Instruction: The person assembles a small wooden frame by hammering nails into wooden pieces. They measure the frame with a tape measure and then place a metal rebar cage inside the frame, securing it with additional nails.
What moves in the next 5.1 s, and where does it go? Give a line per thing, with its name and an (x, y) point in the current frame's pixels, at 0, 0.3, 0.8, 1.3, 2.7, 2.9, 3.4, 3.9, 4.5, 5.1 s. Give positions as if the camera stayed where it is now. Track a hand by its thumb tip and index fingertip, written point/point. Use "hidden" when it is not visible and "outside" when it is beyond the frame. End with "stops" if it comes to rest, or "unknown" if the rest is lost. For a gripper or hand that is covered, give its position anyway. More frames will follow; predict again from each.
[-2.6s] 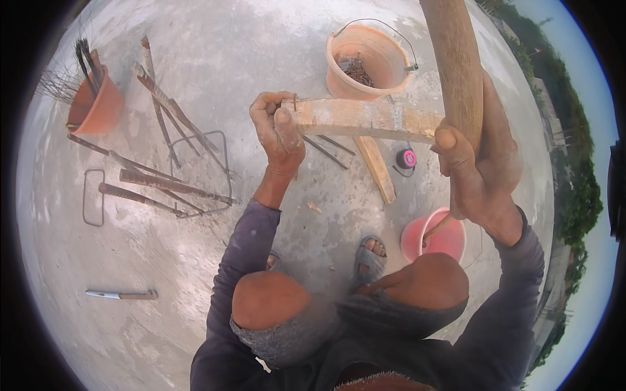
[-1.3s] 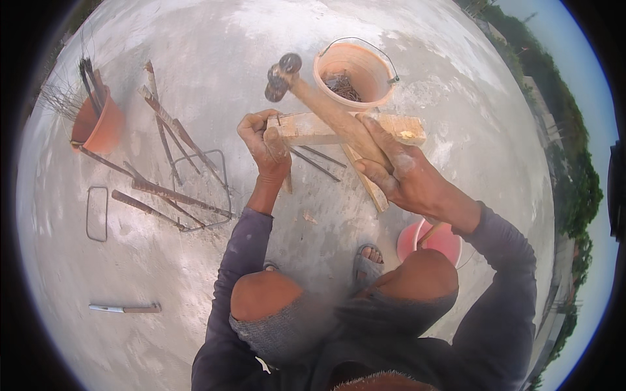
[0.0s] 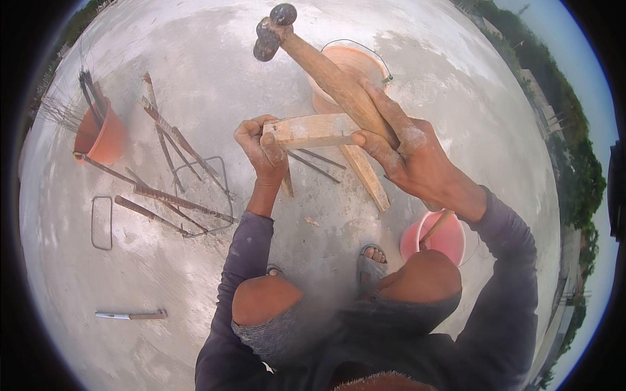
claw hammer with wooden handle: (333, 80) (327, 113) (329, 126) (398, 156) (360, 251) stops
L-shaped wooden frame: (323, 130) (316, 133) (317, 137) (305, 86) (295, 180) (305, 174) (345, 173) stops
short wooden plank: (365, 174) (365, 174) (365, 174) (365, 174) (356, 169) (367, 182) (374, 184) (355, 175) (361, 199) (351, 196)
left hand: (270, 134)/(257, 122) (270, 135)/(257, 124) (271, 137)/(257, 125) (242, 78)/(257, 85) (261, 197)/(251, 195) (276, 190)/(270, 178) (365, 186)/(353, 174) (308, 172)/(319, 168) (355, 179)/(353, 177) (359, 221)/(365, 218)
right hand: (355, 144)/(363, 87) (352, 157)/(351, 105) (354, 168)/(355, 113) (388, 187)/(403, 165) (350, 181)/(364, 158) (357, 175)/(370, 160) (382, 165)/(384, 168) (384, 189)/(400, 160) (342, 214)/(324, 206) (368, 182)/(356, 178)

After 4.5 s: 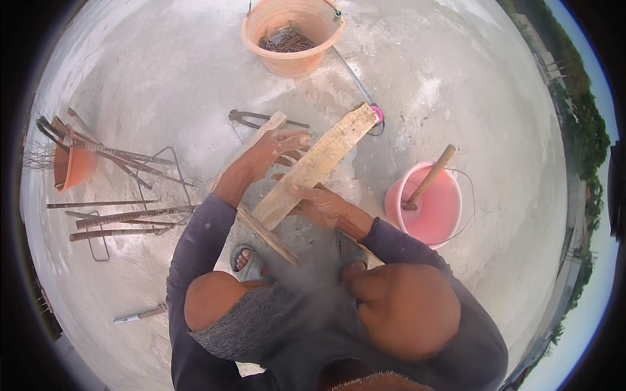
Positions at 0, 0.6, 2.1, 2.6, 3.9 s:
L-shaped wooden frame: (249, 145) (249, 145) (247, 125) (274, 153) (294, 143)
short wooden plank: (318, 164) (311, 163) (304, 108) (331, 120) (333, 125)
left hand: (306, 142)/(309, 137) (320, 190)/(328, 185) (281, 101)/(266, 74) (298, 108)/(289, 75) (316, 106)/(307, 68)
right hand: (294, 187)/(280, 176) (325, 141)/(318, 136) (281, 124)/(290, 89) (297, 131)/(303, 90) (351, 110)/(368, 89)

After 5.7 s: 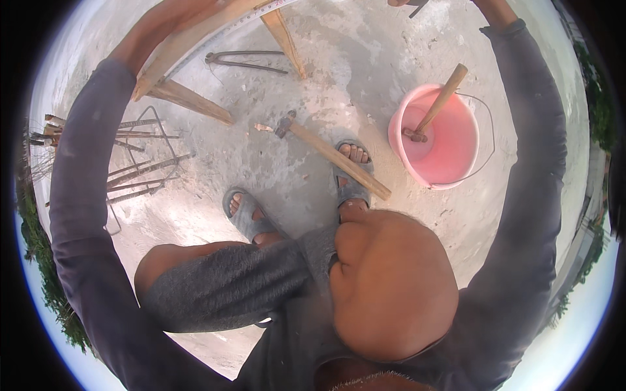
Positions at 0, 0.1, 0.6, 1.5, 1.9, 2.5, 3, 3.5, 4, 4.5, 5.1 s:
L-shaped wooden frame: (186, 41) (197, 29) (199, 33) (196, 44) (190, 53) (194, 58) (199, 59) (195, 62) (195, 62) (198, 62) (211, 63)
short wooden plank: (284, 39) (284, 39) (284, 39) (284, 39) (295, 30) (303, 34) (304, 34) (302, 42) stops
pink and black tape measure: (416, 3) (415, 1) outside (401, 85) (401, 85) (401, 85) (401, 85) (401, 85) (394, 87) (393, 87) (394, 78)
left hand: outside outside outside (264, 9)/outside (267, 19)/outside (281, 18)/outside (286, 18)/outside (289, 11)/outside (291, 8)/outside (292, 7)/outside (283, 21)/outside
right hand: outside outside outside (357, 59)/(343, 25) (275, 46)/(288, 17) (289, 45)/(298, 27) (292, 43)/(300, 28) (343, 53)/(335, 24) (400, 96)/(376, 68) (401, 98)/(369, 72) (402, 87)/(378, 70)

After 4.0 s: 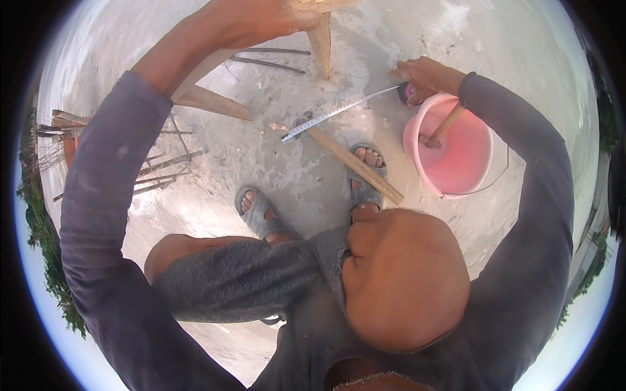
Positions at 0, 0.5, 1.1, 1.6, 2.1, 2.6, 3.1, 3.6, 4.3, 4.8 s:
L-shaped wooden frame: (210, 66) (213, 65) (225, 65) (212, 64) (212, 109) (180, 83) (224, 44) (198, 59) (202, 63) (204, 66)
pink and black tape measure: (410, 94) (409, 94) (411, 85) (404, 80) (436, 52) (443, 22) (427, 29) (416, 35) (393, 76) (393, 76)
left hand: (312, 14)/outside (313, 11)/outside (302, 24)/outside (313, 11)/outside outside (326, 0)/outside (335, 2)/outside (297, 11)/outside (296, 19)/outside (300, 21)/outside
right hand: (415, 102)/(392, 72) (416, 104)/(385, 77) (418, 93)/(394, 75) (415, 91)/(390, 68) (450, 64)/(415, 37) (452, 41)/(416, 0) (437, 27)/outside (425, 44)/(401, 22) (311, 59)/(304, 11) (302, 49)/(303, 9)

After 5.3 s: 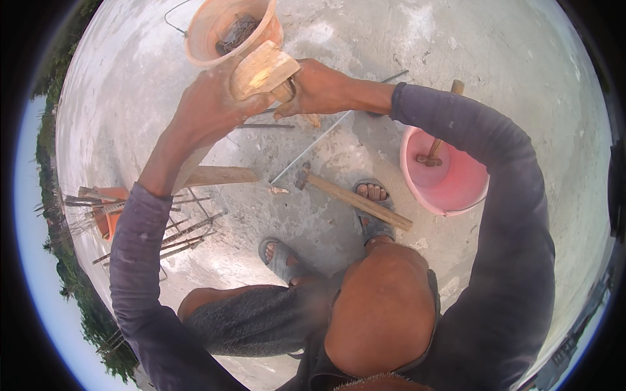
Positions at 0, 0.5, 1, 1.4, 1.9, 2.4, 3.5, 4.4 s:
L-shaped wooden frame: (199, 156) (200, 161) (274, 80) (191, 148) (204, 156) (206, 158) (182, 152) (228, 116)
left hand: (262, 97)/(253, 61) (269, 100)/(255, 62) (278, 100)/(255, 73) (282, 103)/(258, 80) (279, 110)/(266, 82) (282, 103)/(262, 82) (283, 92)/(264, 57) (239, 49)/(248, 42)
right hand: (279, 116)/(269, 82) (280, 116)/(269, 82) (281, 116)/(269, 85) (303, 60)/(285, 47) (232, 32)/(231, 36) (238, 42)/(240, 43) outside (250, 51)/(253, 23)

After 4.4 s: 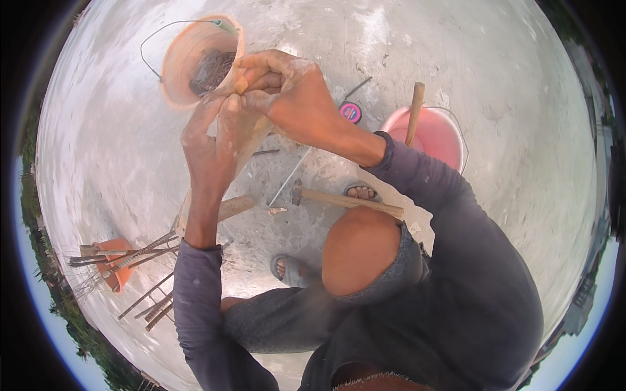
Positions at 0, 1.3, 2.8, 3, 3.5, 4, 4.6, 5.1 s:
claw hammer with wooden handle: (342, 200) (361, 164) (366, 19) (301, 62) outside (331, 57) (331, 60) (308, 61)
L-shaped wooden frame: (235, 161) (195, 200) stops
left hand: (234, 99)/(236, 89) (252, 112)/(250, 106) (276, 121)/(252, 104) (274, 119)/(252, 106) (278, 123)/(252, 113) (273, 127)/(250, 115) (272, 131)/(250, 116) (273, 125)/(249, 115)
right hand: (244, 100)/(239, 72) (393, 182)/(384, 159) (361, 121)/(335, 25) (359, 113)/(328, 39) (407, 79)/outside (335, 111)/(337, 52) (348, 114)/(345, 54) (362, 107)/(336, 41)

